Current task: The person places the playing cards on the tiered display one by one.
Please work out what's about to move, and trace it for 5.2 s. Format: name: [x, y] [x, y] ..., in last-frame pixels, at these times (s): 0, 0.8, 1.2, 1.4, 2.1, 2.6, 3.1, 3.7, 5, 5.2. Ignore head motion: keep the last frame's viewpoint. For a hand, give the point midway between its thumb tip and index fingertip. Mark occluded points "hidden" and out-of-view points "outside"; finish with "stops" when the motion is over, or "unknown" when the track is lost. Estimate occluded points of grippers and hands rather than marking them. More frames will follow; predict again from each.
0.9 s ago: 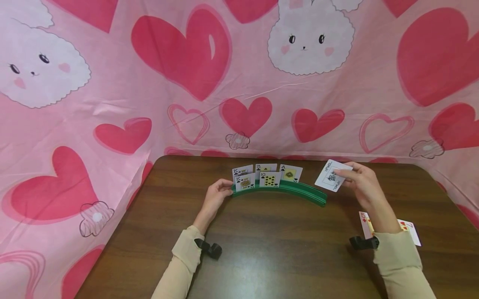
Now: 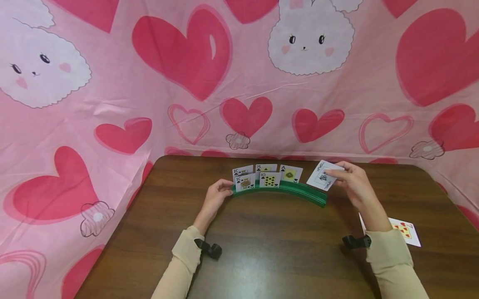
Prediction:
joker playing card: [325, 176] [319, 177] [315, 176] [312, 176] [307, 178] [304, 180] [302, 181] [301, 182] stops
right hand: [331, 169] [325, 169] [321, 169] [318, 169] [311, 172] [307, 174] [305, 175] [303, 176] stops

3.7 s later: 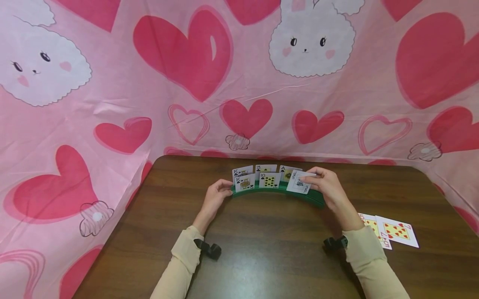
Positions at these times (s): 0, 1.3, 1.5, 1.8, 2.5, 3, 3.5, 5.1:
right hand: [303, 177] [300, 178] [299, 178] [298, 178] [296, 181] [309, 181] [344, 184] unknown

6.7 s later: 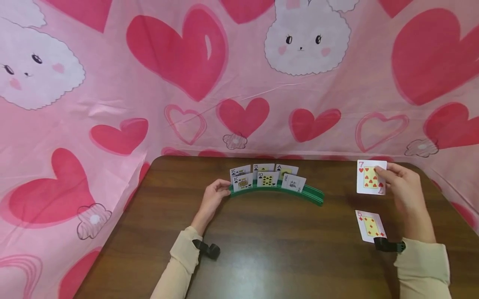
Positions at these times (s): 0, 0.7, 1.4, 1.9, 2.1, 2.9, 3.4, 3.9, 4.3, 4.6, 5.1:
seven of hearts playing card: [371, 178] [361, 172] [353, 171] [349, 168] [347, 167] [336, 161] [329, 163] [322, 170] [320, 173] [318, 174] [316, 175]
right hand: [381, 169] [369, 163] [365, 164] unknown

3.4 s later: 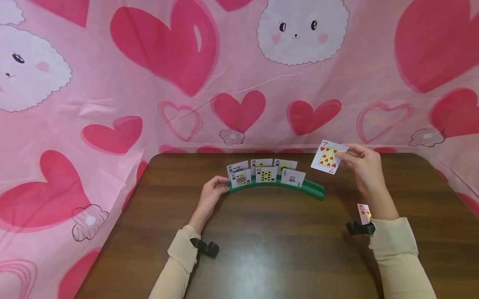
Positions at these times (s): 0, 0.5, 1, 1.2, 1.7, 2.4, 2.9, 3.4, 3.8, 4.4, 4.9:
seven of hearts playing card: [329, 157] [321, 165] [319, 168] [318, 169] [316, 170] [313, 173] stops
right hand: [340, 148] [331, 157] [328, 161] [325, 162] [322, 163] [319, 167] [318, 168] [318, 169] [325, 169] [353, 172] [363, 187]

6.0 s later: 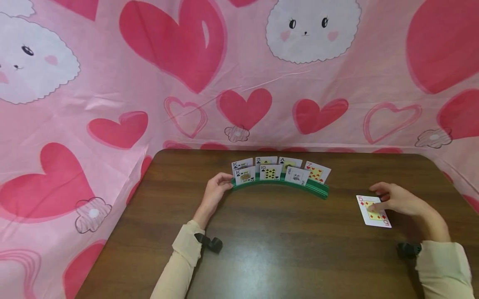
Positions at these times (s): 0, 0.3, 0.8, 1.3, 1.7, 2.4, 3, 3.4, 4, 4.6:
five of diamonds playing card: [373, 212] [373, 212] [376, 200] [384, 184] [383, 181] [388, 177] [386, 175] [379, 176] [364, 181] [348, 184]
right hand: [376, 199] [376, 206] [385, 193] [390, 178] [393, 175] [397, 171] [394, 168] [389, 168] [375, 170] [358, 173]

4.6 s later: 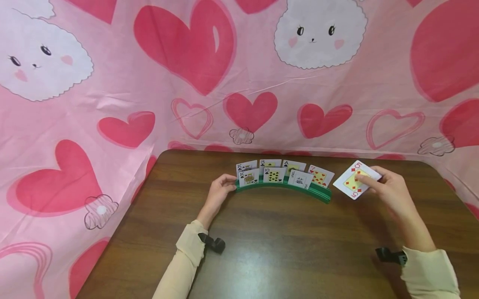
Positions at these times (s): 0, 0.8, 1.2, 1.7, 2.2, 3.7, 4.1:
five of diamonds playing card: [356, 180] [339, 184] [334, 186] [331, 188] [329, 189] [326, 189] [325, 189]
right hand: [362, 177] [344, 180] [340, 182] [335, 184] [334, 185] [330, 187] [328, 188]

